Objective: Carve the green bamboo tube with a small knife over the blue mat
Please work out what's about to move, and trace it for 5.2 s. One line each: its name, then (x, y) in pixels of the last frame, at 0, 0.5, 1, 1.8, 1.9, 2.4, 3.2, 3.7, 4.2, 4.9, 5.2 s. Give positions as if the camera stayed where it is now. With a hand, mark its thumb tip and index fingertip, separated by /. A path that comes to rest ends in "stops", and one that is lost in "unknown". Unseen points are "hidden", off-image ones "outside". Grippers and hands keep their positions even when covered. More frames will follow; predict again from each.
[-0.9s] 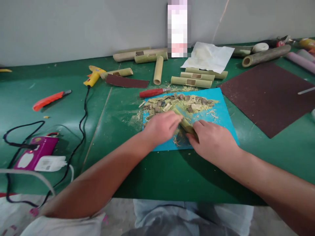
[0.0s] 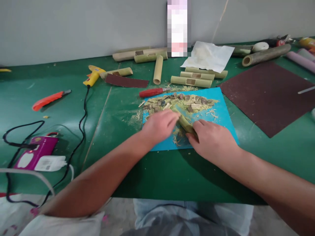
small knife blade: (178, 115) (184, 123) (177, 112) (174, 109) (177, 114) (179, 114) (182, 121) (172, 109) (182, 120) (176, 111) (180, 118)

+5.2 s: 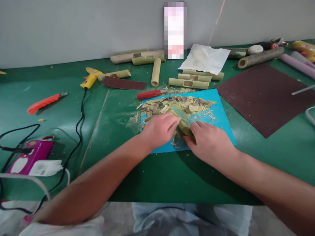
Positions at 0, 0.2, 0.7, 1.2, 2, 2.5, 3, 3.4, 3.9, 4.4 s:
small knife blade: (178, 119) (170, 110) (176, 117) (179, 120) (172, 112) (183, 125) (185, 129) (185, 127) (180, 123) (172, 112)
left hand: (176, 119)/(178, 120) (174, 117)/(176, 118) (175, 121)/(178, 120) (178, 123)/(179, 123) (175, 121)/(177, 121) (178, 124)/(178, 125) (180, 127)/(180, 129) (180, 126)/(179, 128) (178, 126)/(179, 126) (176, 121)/(178, 122)

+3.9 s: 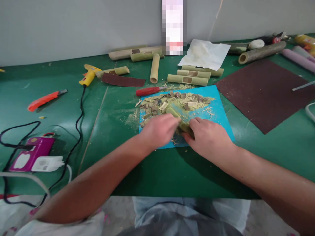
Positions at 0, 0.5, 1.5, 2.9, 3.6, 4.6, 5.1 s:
small knife blade: (179, 119) (171, 109) (173, 111) (171, 109) (181, 121) (173, 110) (180, 118)
left hand: (177, 122)/(178, 123) (175, 118)/(177, 119) (177, 121)/(178, 121) (173, 117)/(176, 116) (178, 122)/(181, 119) (175, 116)/(177, 114) (178, 119)/(179, 118)

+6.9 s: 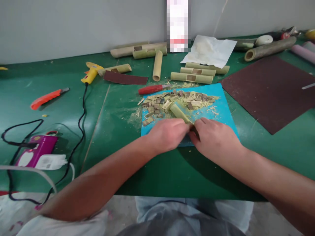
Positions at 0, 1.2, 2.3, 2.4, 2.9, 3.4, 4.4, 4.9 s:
small knife blade: (188, 125) (185, 116) (189, 122) (179, 110) (188, 122) (183, 115) (178, 106) (189, 119)
left hand: (183, 120)/(184, 120) (183, 119)/(184, 119) (182, 119)/(185, 118) (180, 116)/(182, 114) (183, 118)/(184, 118) (182, 118)/(183, 117) (180, 114)/(181, 113) (182, 117)/(184, 115)

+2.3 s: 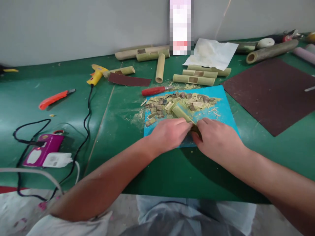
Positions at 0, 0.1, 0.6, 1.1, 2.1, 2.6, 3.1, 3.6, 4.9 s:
small knife blade: (190, 123) (181, 111) (190, 123) (185, 116) (179, 108) (190, 121) (189, 120) (184, 113) (178, 106)

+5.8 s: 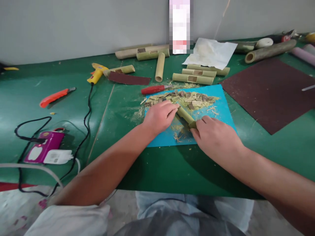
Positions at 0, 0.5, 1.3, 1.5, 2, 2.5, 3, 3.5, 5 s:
small knife blade: (178, 106) (176, 104) (179, 110) (188, 117) (178, 107) (176, 105) (186, 116) (190, 122) (183, 114)
left hand: (177, 109)/(181, 107) (176, 108)/(179, 106) (178, 111)/(180, 110) (184, 117)/(186, 115) (177, 110)/(180, 109) (178, 113)/(181, 111) (184, 119)/(187, 117) (183, 119)/(186, 117) (180, 113)/(183, 111)

